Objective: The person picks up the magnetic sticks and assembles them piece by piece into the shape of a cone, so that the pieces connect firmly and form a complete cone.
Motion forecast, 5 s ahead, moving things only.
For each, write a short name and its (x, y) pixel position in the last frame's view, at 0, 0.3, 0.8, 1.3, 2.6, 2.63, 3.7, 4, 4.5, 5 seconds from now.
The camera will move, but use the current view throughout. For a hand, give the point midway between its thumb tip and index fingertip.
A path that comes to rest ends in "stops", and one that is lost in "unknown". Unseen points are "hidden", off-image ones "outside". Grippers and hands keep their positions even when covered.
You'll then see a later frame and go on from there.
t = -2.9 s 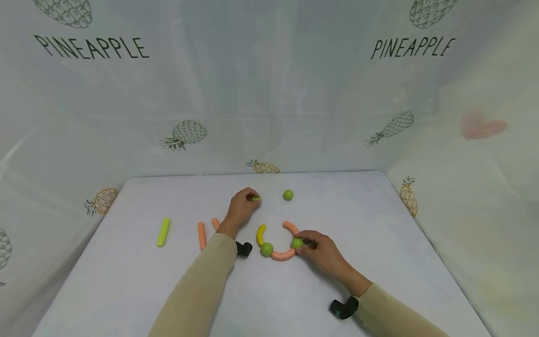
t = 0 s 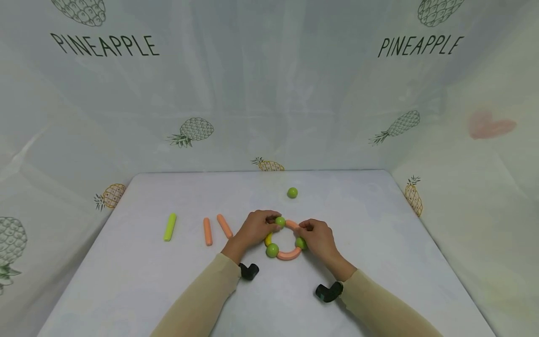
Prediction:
left hand: (282, 224) (282, 223) (280, 223) (281, 223) (267, 214) (265, 213) (165, 224) (166, 229) (170, 229) (171, 229)

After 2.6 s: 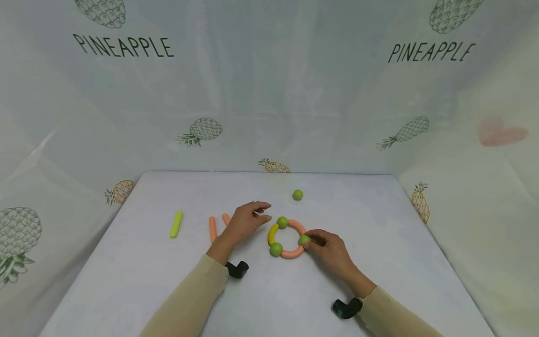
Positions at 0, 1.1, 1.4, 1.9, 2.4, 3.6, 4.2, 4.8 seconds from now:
lime green straight magnetic stick: (176, 224) (176, 224) (177, 222) (181, 225) (182, 223) (241, 204) (275, 206) (283, 211)
left hand: (271, 214) (173, 221) (174, 226) (177, 226) (178, 226) (242, 207) (276, 210) (285, 214)

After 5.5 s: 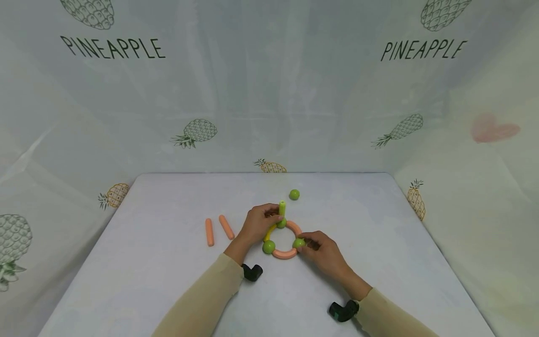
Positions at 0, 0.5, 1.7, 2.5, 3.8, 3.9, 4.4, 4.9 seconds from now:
green magnetic ball: (281, 223) (287, 222) (293, 225) stops
lime green straight magnetic stick: (282, 211) (289, 211) (297, 214) stops
left hand: (284, 214) (287, 216) (274, 236) (273, 233) (205, 232) (204, 231) (199, 227) (201, 231)
right hand: (300, 246) (296, 252) (298, 226) stops

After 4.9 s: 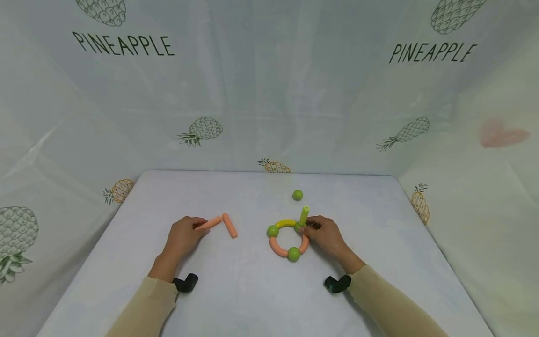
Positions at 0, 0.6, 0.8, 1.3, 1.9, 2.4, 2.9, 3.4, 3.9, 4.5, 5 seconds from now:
pink straight magnetic stick: (209, 224) (224, 213) (241, 216) (267, 216) (274, 216) (274, 214) (274, 213) (276, 210) stops
left hand: (205, 228) (224, 218) (242, 220) (268, 220) (275, 221) (274, 221) (264, 218) (227, 215) (231, 227) (223, 224) (219, 225)

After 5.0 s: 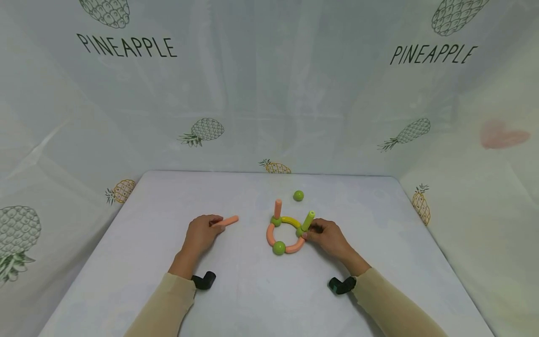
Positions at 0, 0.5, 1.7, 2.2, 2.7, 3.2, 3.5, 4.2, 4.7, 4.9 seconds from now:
green magnetic ball: (301, 231) (301, 232) (300, 231) (301, 231) (300, 235) (296, 241) stops
lime green straight magnetic stick: (308, 221) (308, 222) (307, 222) (308, 221) (307, 224) (302, 232) stops
pink straight magnetic stick: (227, 222) (227, 221) (272, 231) (281, 234) (278, 232) (270, 229) stops
left hand: (220, 225) (221, 226) (273, 236) (283, 241) (279, 246) (269, 239) stops
right hand: (306, 235) (306, 235) (305, 235) (306, 235) (305, 237) (302, 245) (301, 245) (308, 207) (299, 195) (297, 196)

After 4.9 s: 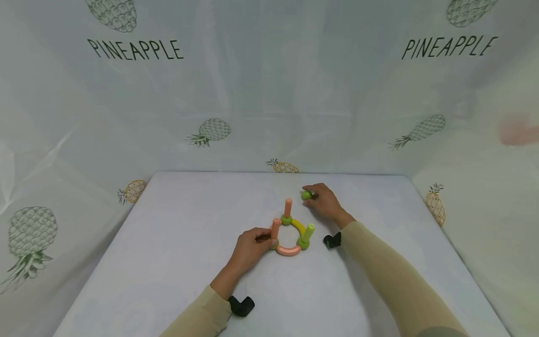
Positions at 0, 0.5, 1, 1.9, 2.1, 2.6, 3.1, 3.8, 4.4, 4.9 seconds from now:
green magnetic ball: (306, 195) (309, 194) (307, 191) (290, 194) (290, 195) (289, 200) (287, 206) (285, 210) stops
left hand: (276, 240) (276, 240) (277, 240) (276, 239) (276, 239) (277, 237) (278, 236) (278, 237) (278, 226) (288, 211)
right hand: (305, 197) (311, 195) (310, 192) (292, 195) (291, 196) (290, 203) (287, 209) (286, 213) (305, 208) (315, 237)

